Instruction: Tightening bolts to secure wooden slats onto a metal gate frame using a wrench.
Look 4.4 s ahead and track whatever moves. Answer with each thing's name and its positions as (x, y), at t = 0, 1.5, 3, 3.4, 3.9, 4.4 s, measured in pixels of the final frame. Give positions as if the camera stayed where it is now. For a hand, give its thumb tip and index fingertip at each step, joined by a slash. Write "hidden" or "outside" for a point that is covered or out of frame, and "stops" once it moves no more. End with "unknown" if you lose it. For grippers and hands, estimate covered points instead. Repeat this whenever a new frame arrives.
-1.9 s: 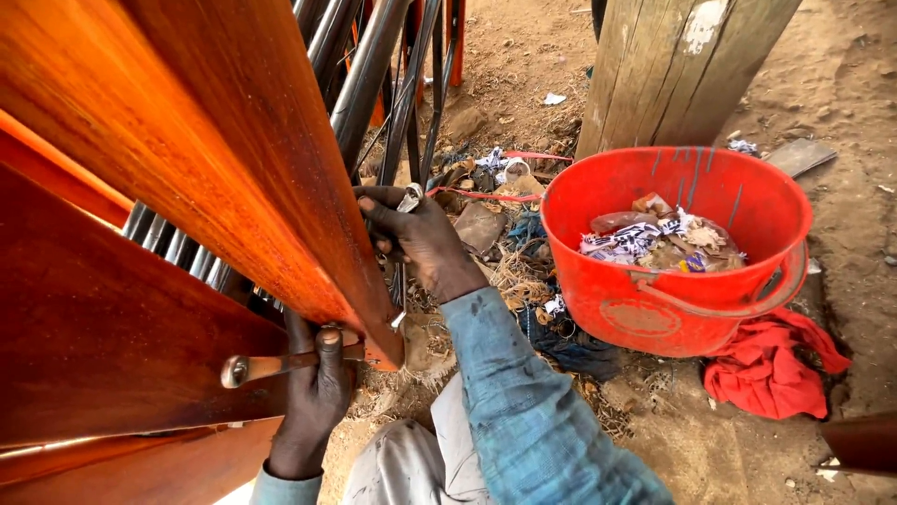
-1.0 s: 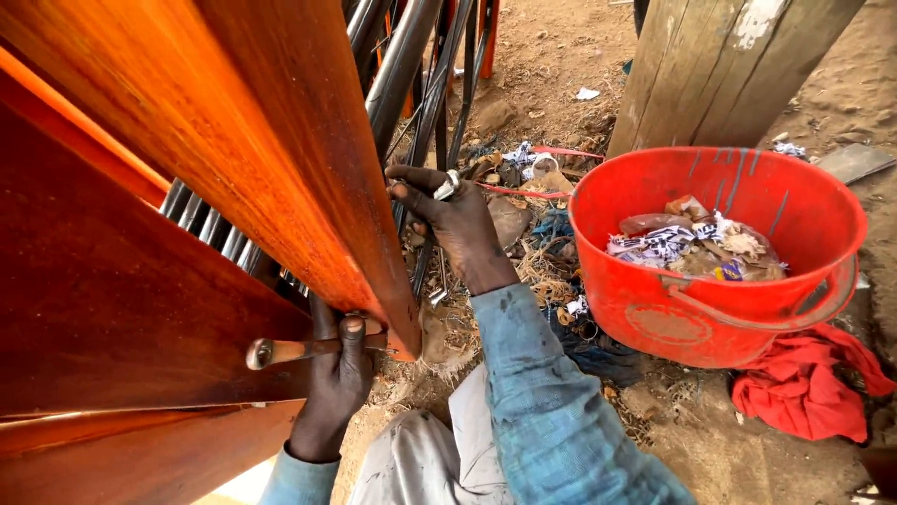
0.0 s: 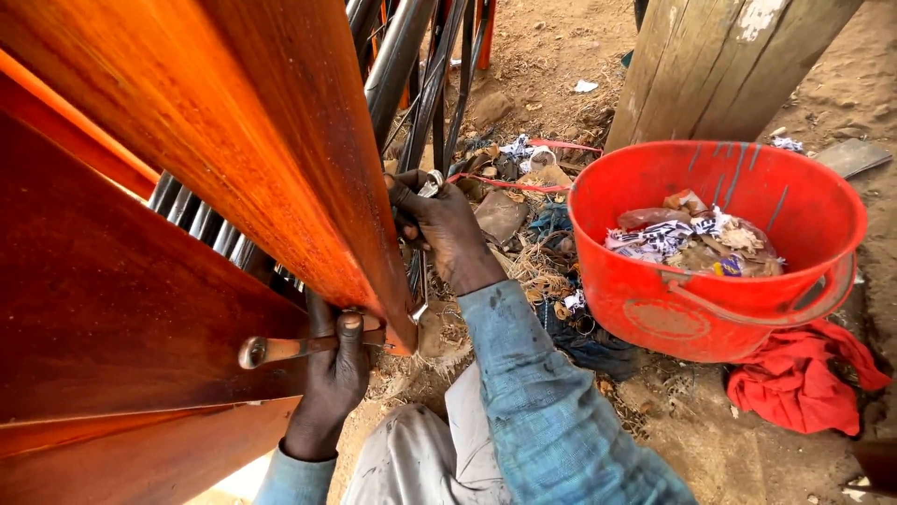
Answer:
right hand: (387, 182)/(396, 190) (390, 186)/(397, 189) (386, 192)/(381, 201) (394, 202)/(402, 205) (391, 198)/(397, 213) (391, 185)/(398, 199)

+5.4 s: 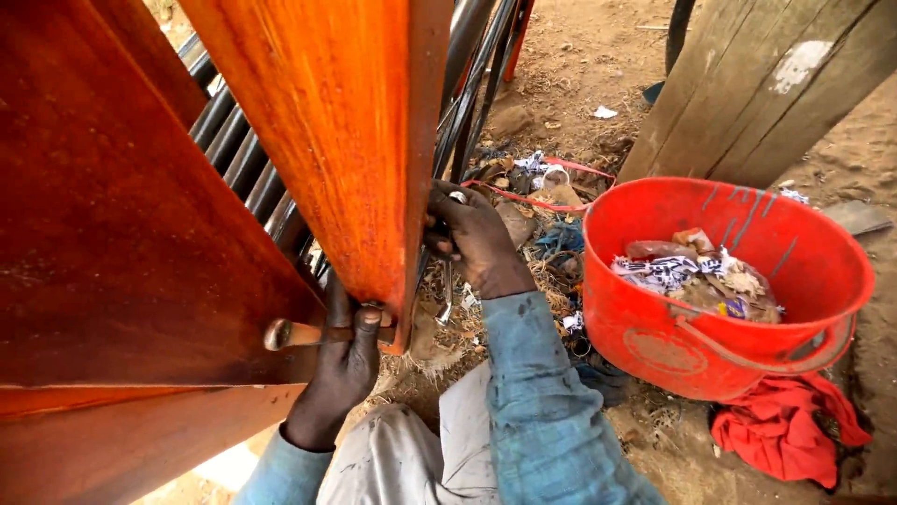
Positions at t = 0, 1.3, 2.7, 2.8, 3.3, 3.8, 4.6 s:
left hand: (370, 306)/(342, 253) (376, 304)/(347, 242) (379, 297)/(355, 240) (377, 295)/(354, 239) (383, 296)/(368, 244) (377, 303)/(356, 251) (375, 298)/(351, 244)
right hand: (427, 183)/(419, 191) (426, 190)/(422, 193) (422, 195)/(439, 201) (421, 197)/(435, 202) stops

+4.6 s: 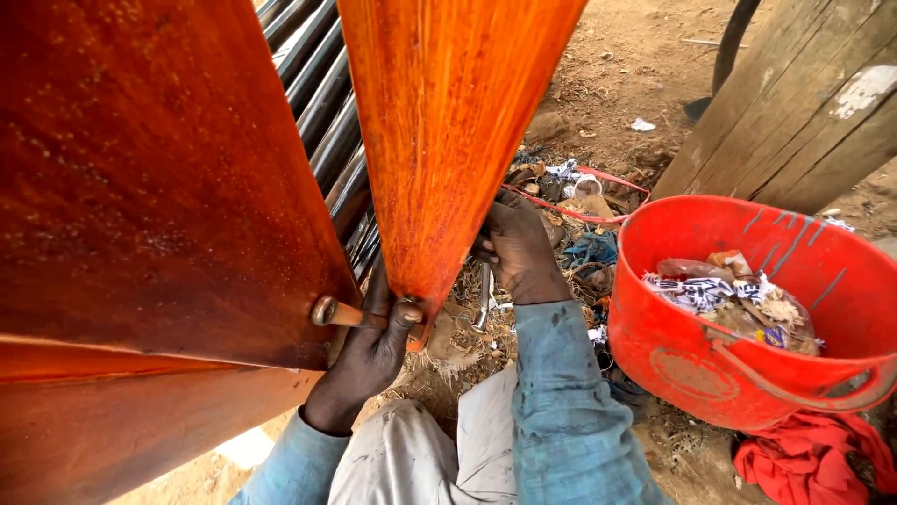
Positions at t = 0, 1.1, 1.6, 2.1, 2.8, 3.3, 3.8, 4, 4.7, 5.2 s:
silver ring wrench: (486, 274) (470, 285) (475, 288) (485, 286) (487, 283) (485, 278) (484, 281) (491, 280) (489, 283) (539, 321)
right hand: (467, 196)/(472, 204) (478, 189)/(485, 213) (486, 183)/(487, 214) (479, 186)/(476, 211) (485, 179)/(479, 212) (493, 175)/(490, 207) (498, 176)/(489, 209) (485, 180)/(471, 212) (479, 189)/(463, 211) (578, 223)/(554, 218)

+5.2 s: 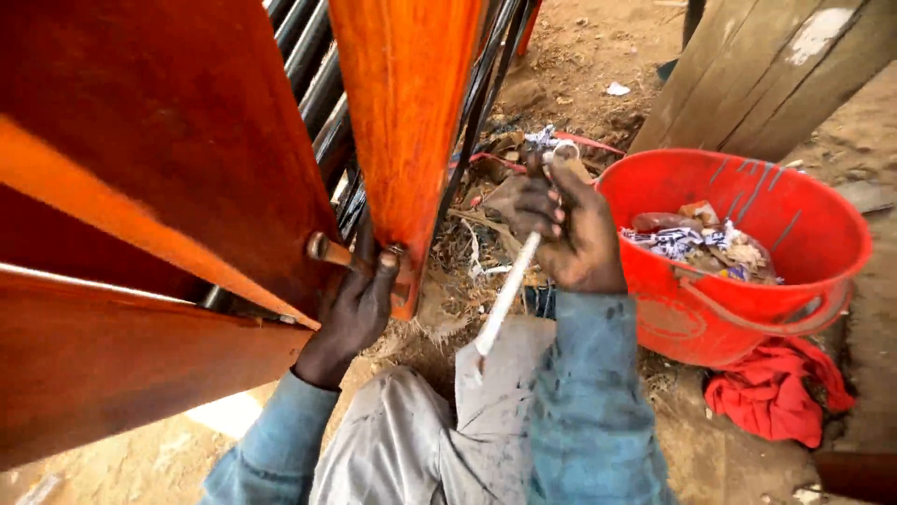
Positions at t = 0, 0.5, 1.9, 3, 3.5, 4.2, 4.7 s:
silver ring wrench: (521, 264) (431, 362) (405, 381) (397, 408) (421, 384) (457, 348) (401, 497)
rusty brown spanner: (356, 264) (415, 453) (272, 474) (293, 481) (288, 479) (257, 496) (229, 491)
left hand: (399, 252)/(381, 193) (450, 452)/(465, 449) (310, 443)/(347, 410) (325, 450)/(366, 424) (324, 447)/(365, 423) (291, 458)/(334, 430) (264, 457)/(302, 436)
right hand: (555, 168)/(532, 163) (405, 383)/(413, 317) (416, 371)/(440, 374) (406, 408)/(427, 390) (418, 342)/(451, 337) (479, 377)/(480, 372) (412, 487)/(439, 460)

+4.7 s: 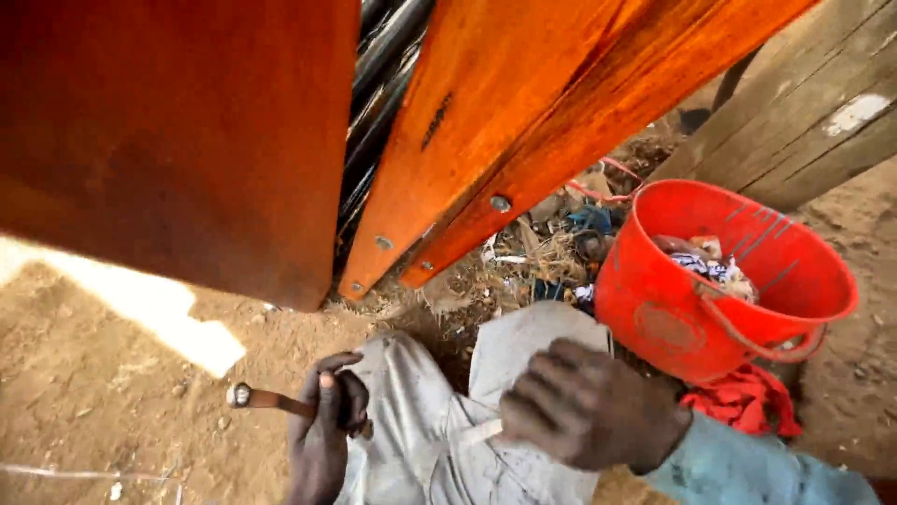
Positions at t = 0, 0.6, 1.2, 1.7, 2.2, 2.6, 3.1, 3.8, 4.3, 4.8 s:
silver ring wrench: (491, 428) (497, 423) (503, 419) (561, 247) (502, 452) (584, 241) (663, 282) (590, 154) (617, 174) (591, 161)
rusty brown spanner: (290, 405) (293, 410) (294, 408) (299, 398) (305, 414) (319, 395) (484, 278) (457, 225) (470, 225) (459, 225)
left hand: (329, 379)/(362, 368) (323, 383)/(356, 371) (326, 384)/(359, 372) (330, 381)/(365, 372) (340, 381)/(373, 372) (355, 380)/(386, 372) (494, 256)/(492, 193) (491, 223)/(473, 169) (505, 216)/(499, 195) (497, 214)/(492, 189)
right hand: (504, 420)/(529, 401) (524, 392)/(551, 380) (523, 406)/(546, 398) (567, 327)/(576, 334) (536, 375)/(550, 371) (585, 294)/(595, 277) (674, 297)/(642, 261) (571, 124)/(563, 111) (573, 124)/(576, 146) (565, 123)/(551, 113)

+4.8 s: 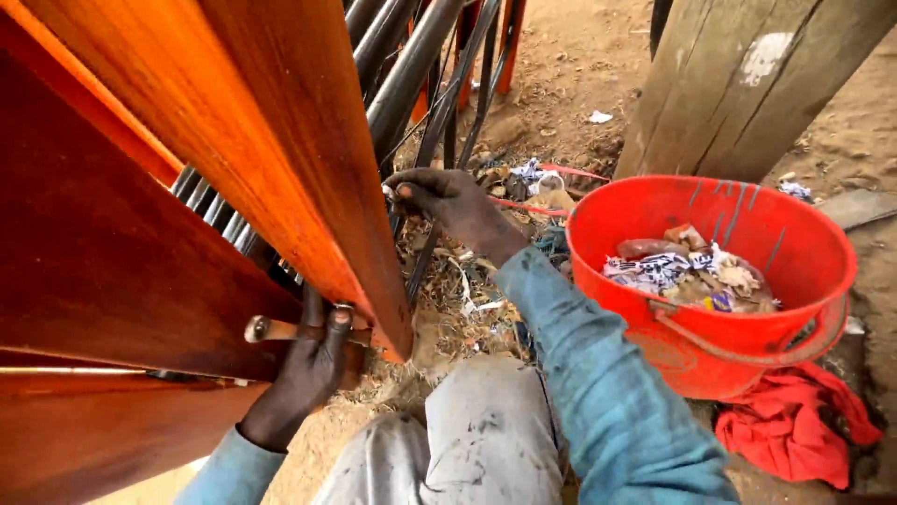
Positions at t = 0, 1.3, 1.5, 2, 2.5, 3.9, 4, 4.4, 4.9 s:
silver ring wrench: (446, 217) (464, 147) (475, 166) (444, 204) (415, 240) (404, 393) (401, 406) (443, 278) (417, 266)
rusty brown spanner: (307, 334) (309, 329) (308, 326) (306, 329) (304, 322) outside (264, 502) (300, 358) (316, 302)
left hand: (344, 311)/(345, 282) (343, 316)/(328, 271) (343, 317)/(321, 271) (341, 311)/(326, 264) (342, 303)/(325, 251) (272, 498)/(311, 434) (287, 472)/(319, 424) (325, 343)/(283, 305) (350, 317)/(348, 287)
right hand: (399, 192)/(384, 186) (457, 157)/(461, 155) (446, 181)/(431, 167) (425, 208)/(411, 189) (433, 244)/(418, 246) (313, 382)/(339, 380) (328, 381)/(348, 372) (425, 218)/(424, 217) (406, 218)/(406, 209)

